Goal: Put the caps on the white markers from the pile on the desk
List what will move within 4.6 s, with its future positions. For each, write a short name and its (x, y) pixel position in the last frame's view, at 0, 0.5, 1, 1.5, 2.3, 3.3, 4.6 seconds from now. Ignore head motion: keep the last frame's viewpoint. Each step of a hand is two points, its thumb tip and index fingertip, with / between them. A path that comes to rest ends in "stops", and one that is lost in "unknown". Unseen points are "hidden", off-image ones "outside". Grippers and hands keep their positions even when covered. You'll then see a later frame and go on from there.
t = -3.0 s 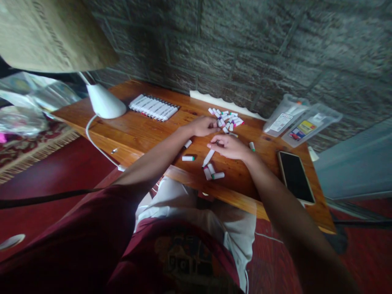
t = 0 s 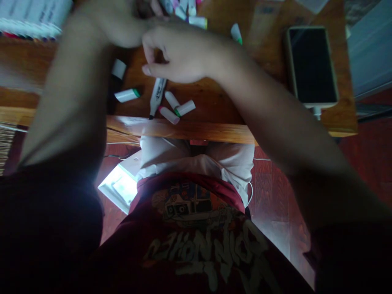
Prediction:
uncapped white marker: (157, 94) (168, 95) (182, 91) (176, 90) (178, 90) (177, 90) (175, 87)
left hand: (166, 25)/(162, 26) (170, 15)/(153, 34) (164, 8)/(150, 34) (162, 3)/(147, 31) (163, 6)/(148, 32) (164, 7)/(146, 30) (167, 29)/(163, 31)
right hand: (145, 70)/(154, 66) (146, 69)/(167, 76) (155, 68)/(164, 73) (151, 65)/(164, 72) (152, 64)/(163, 72) (150, 62)/(163, 73) (155, 71)/(162, 68)

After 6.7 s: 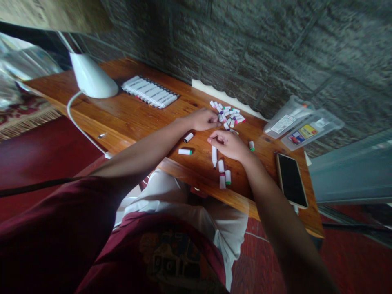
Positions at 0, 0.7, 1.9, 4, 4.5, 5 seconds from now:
right hand: (209, 141)/(210, 144) (208, 142)/(210, 144) (209, 143)/(211, 144) (211, 148)/(211, 142) stops

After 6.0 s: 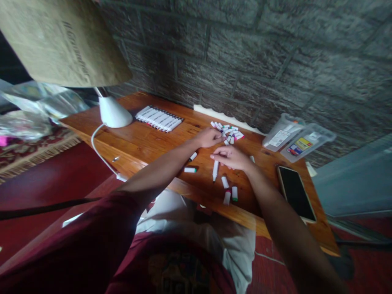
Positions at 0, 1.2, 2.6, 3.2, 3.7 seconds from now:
left hand: (225, 139)/(213, 142) (225, 140)/(214, 142) (225, 140)/(215, 142) (216, 145)/(220, 142) (217, 147)/(219, 141)

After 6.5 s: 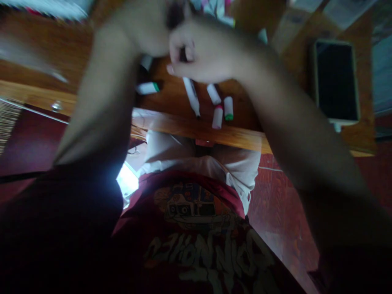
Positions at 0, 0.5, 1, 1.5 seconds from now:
left hand: (184, 16)/(188, 39) (209, 15)/(190, 24) outside/(185, 21) (209, 11)/(189, 30)
right hand: (170, 49)/(180, 67) (169, 65)/(180, 75) (166, 77)/(182, 82) (165, 63)/(176, 72)

